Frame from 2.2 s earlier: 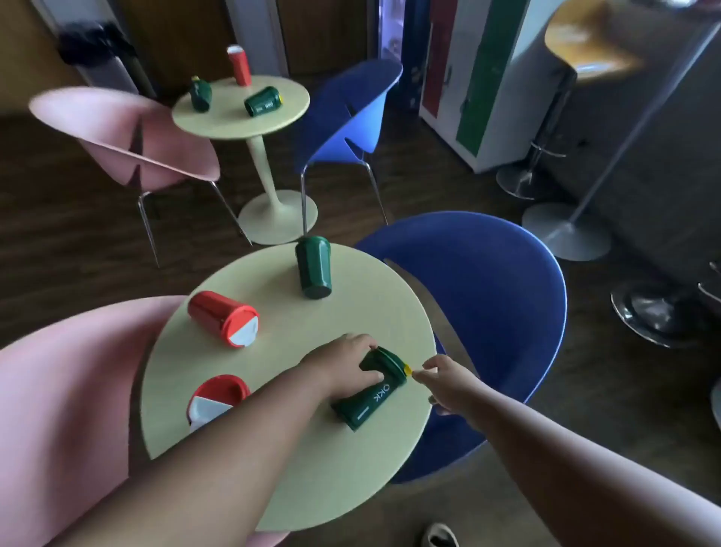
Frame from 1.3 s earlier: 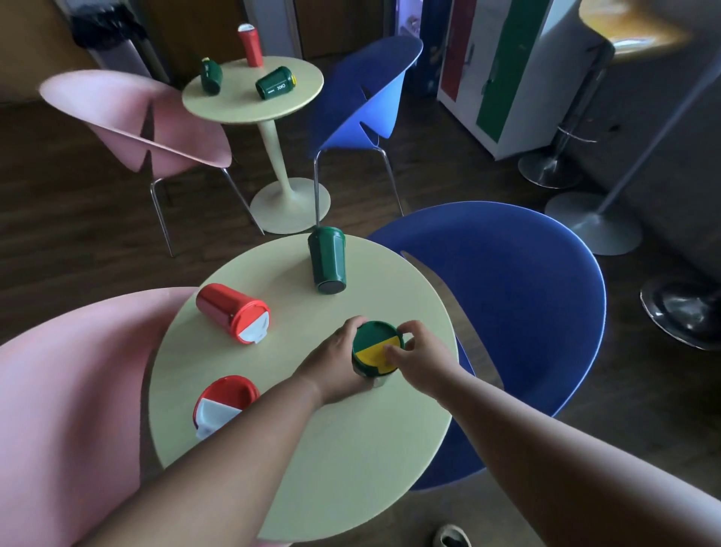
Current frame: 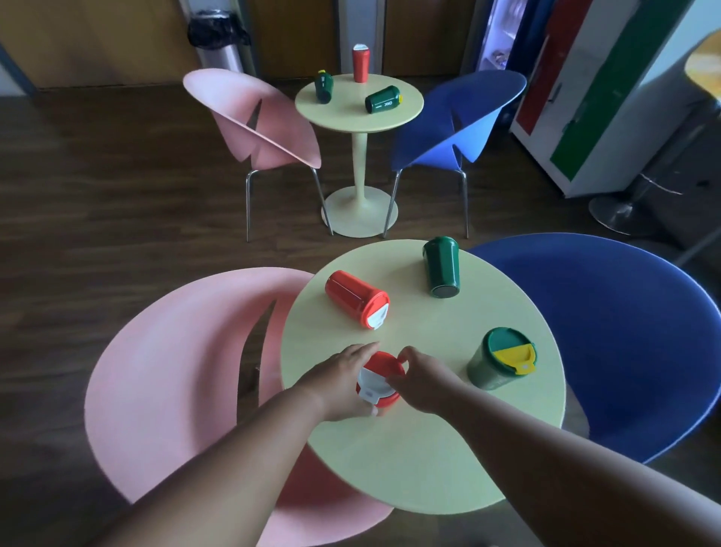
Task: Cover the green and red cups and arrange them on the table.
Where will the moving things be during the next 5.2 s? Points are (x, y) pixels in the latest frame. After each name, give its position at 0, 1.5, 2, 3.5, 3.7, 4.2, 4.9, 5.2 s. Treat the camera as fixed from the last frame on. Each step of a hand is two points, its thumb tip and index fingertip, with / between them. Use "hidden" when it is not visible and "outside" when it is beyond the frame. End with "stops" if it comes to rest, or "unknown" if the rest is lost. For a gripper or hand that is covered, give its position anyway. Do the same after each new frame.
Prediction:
red cup with white lid flap: (380, 381) (453, 362) stops
red cup with white lid flap: (357, 299) (357, 299) (359, 297) (424, 315) stops
green cup with yellow lid flap: (442, 266) (442, 266) (442, 266) (442, 266) (442, 266) (444, 266) (467, 284) (471, 298)
left hand: (377, 408)/(377, 339) (423, 326)/(400, 322) (377, 313)/(354, 287) (412, 292)/(407, 309) (422, 274)/(413, 288) (451, 252)/(433, 231) (476, 292)/(469, 248) (472, 309)/(472, 266)
right hand: (391, 372)/(399, 362) (450, 311)/(440, 308) (395, 302)/(391, 290) (431, 290)/(436, 302) (442, 271)/(447, 286) (462, 255)/(456, 267) (483, 266)/(482, 274) (481, 279)/(488, 285)

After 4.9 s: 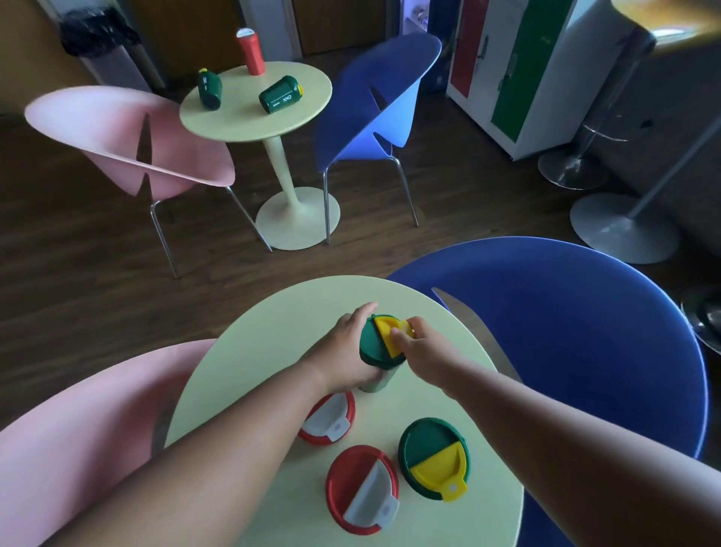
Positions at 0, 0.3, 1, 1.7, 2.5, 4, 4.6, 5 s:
red cup with white lid flap: (329, 417) (329, 417) (323, 409) (318, 400) (310, 403) (306, 415) stops
green cup with yellow lid flap: (382, 347) (388, 368) (391, 390) (362, 386) (344, 376) (353, 379) stops
left hand: (386, 370)/(374, 303) (382, 400)/(381, 328) (385, 416)/(374, 339) (333, 421)/(307, 363) (330, 430)/(294, 368) (314, 452)/(295, 367) (307, 454)/(303, 373) (304, 457)/(305, 370)
right hand: (393, 326)/(399, 330) (391, 350)/(405, 349) (385, 388)/(403, 353) (350, 427)/(357, 350) (329, 414)/(352, 332) (357, 372)/(355, 335) (356, 371)/(352, 335) (355, 374)/(348, 333)

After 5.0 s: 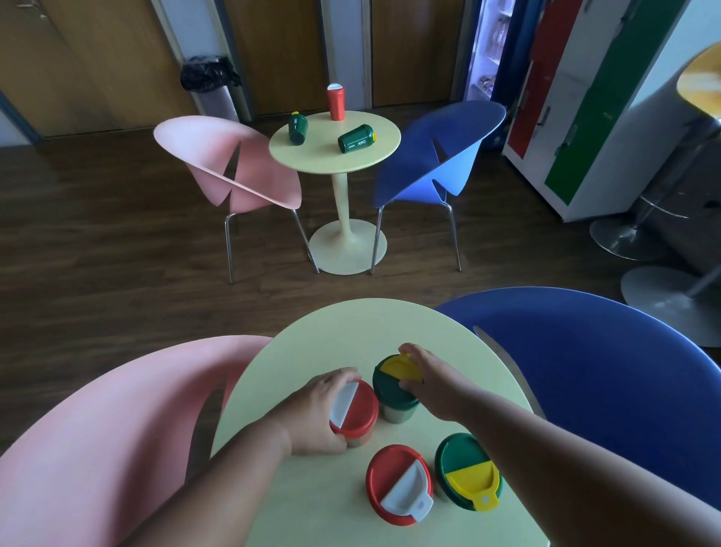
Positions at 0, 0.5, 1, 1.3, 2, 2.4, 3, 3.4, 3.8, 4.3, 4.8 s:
green cup with yellow lid flap: (467, 471) (467, 471) (461, 468) (455, 462) (425, 438) stops
red cup with white lid flap: (399, 484) (401, 480) (399, 477) (385, 471) (380, 473) (376, 472) (371, 472) stops
left hand: (355, 438)/(360, 368) (432, 511)/(397, 446) (427, 511)/(392, 439) (413, 502)/(380, 432) (421, 510)/(365, 433) (388, 510)/(366, 430) (394, 511)/(360, 438) (390, 501)/(362, 439) (404, 505)/(357, 434) (397, 505)/(364, 441) (386, 477)/(345, 430)
right hand: (403, 381)/(400, 346) (462, 452)/(466, 406) (453, 519)/(462, 430) (454, 509)/(455, 433) (419, 470)/(434, 391) (419, 466)/(435, 416) (426, 481)/(431, 412) (425, 474)/(427, 409) (422, 477)/(426, 403) (421, 478)/(427, 407) (419, 451)/(431, 393)

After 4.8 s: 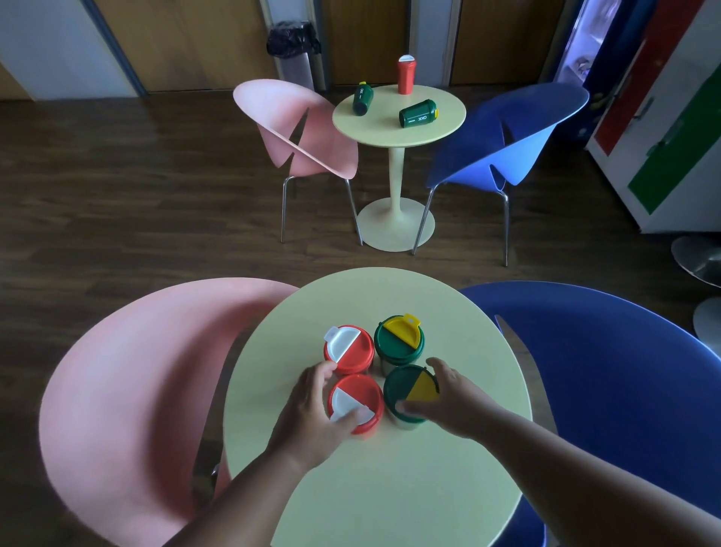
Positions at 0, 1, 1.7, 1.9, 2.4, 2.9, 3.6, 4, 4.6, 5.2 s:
left hand: (363, 409)/(338, 365) (348, 351)/(337, 326) (349, 348)/(332, 318) (347, 347)/(334, 319) (349, 352)/(331, 322) (379, 431)/(349, 361) (380, 427)/(352, 365) (377, 403)/(343, 355) (346, 352)/(334, 321) (345, 353)/(334, 321)
right hand: (398, 397)/(425, 356) (401, 342)/(412, 312) (401, 338)/(413, 312) (403, 339)/(415, 318) (404, 341)/(422, 321) (399, 427)/(424, 361) (404, 425)/(422, 362) (396, 391)/(424, 347) (407, 340)/(406, 307) (407, 340)/(404, 306)

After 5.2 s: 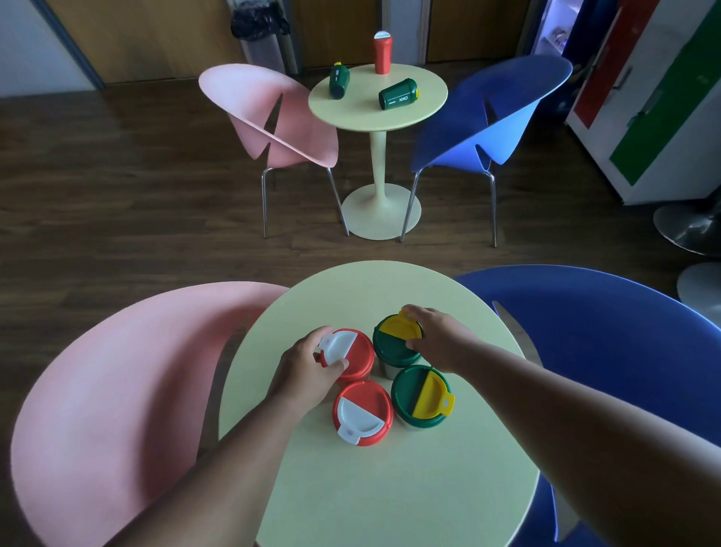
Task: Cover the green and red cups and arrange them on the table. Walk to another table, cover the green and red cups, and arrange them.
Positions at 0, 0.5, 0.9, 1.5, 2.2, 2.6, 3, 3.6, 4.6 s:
left hand: (344, 359)/(330, 325) (344, 360)/(330, 326) (345, 360)/(330, 327) (360, 379)/(339, 346) (376, 428)/(352, 379) (261, 365)/(250, 355) (112, 369)/(100, 366) outside outside
right hand: (409, 340)/(403, 303) (408, 339)/(404, 303) (408, 338)/(405, 304) (410, 355)/(423, 320) (411, 406)/(430, 350) (356, 356)/(361, 339) (210, 379)/(213, 378) (54, 350)/(68, 343) outside

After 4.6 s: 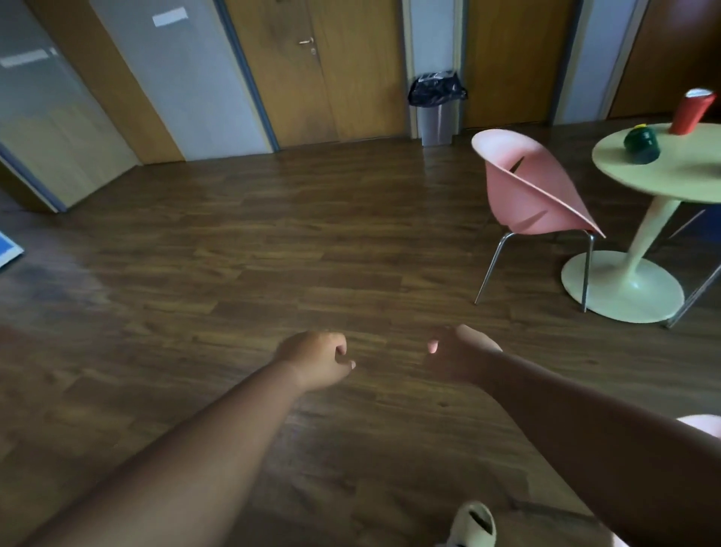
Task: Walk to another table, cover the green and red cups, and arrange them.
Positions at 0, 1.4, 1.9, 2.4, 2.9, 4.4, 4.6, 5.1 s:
left hand: (359, 354)/(346, 347) (615, 179)/(615, 178) (694, 137)/(688, 138) outside outside outside outside outside/(709, 113)
right hand: (431, 352)/(428, 348) (658, 197)/(668, 204) outside outside outside outside outside outside

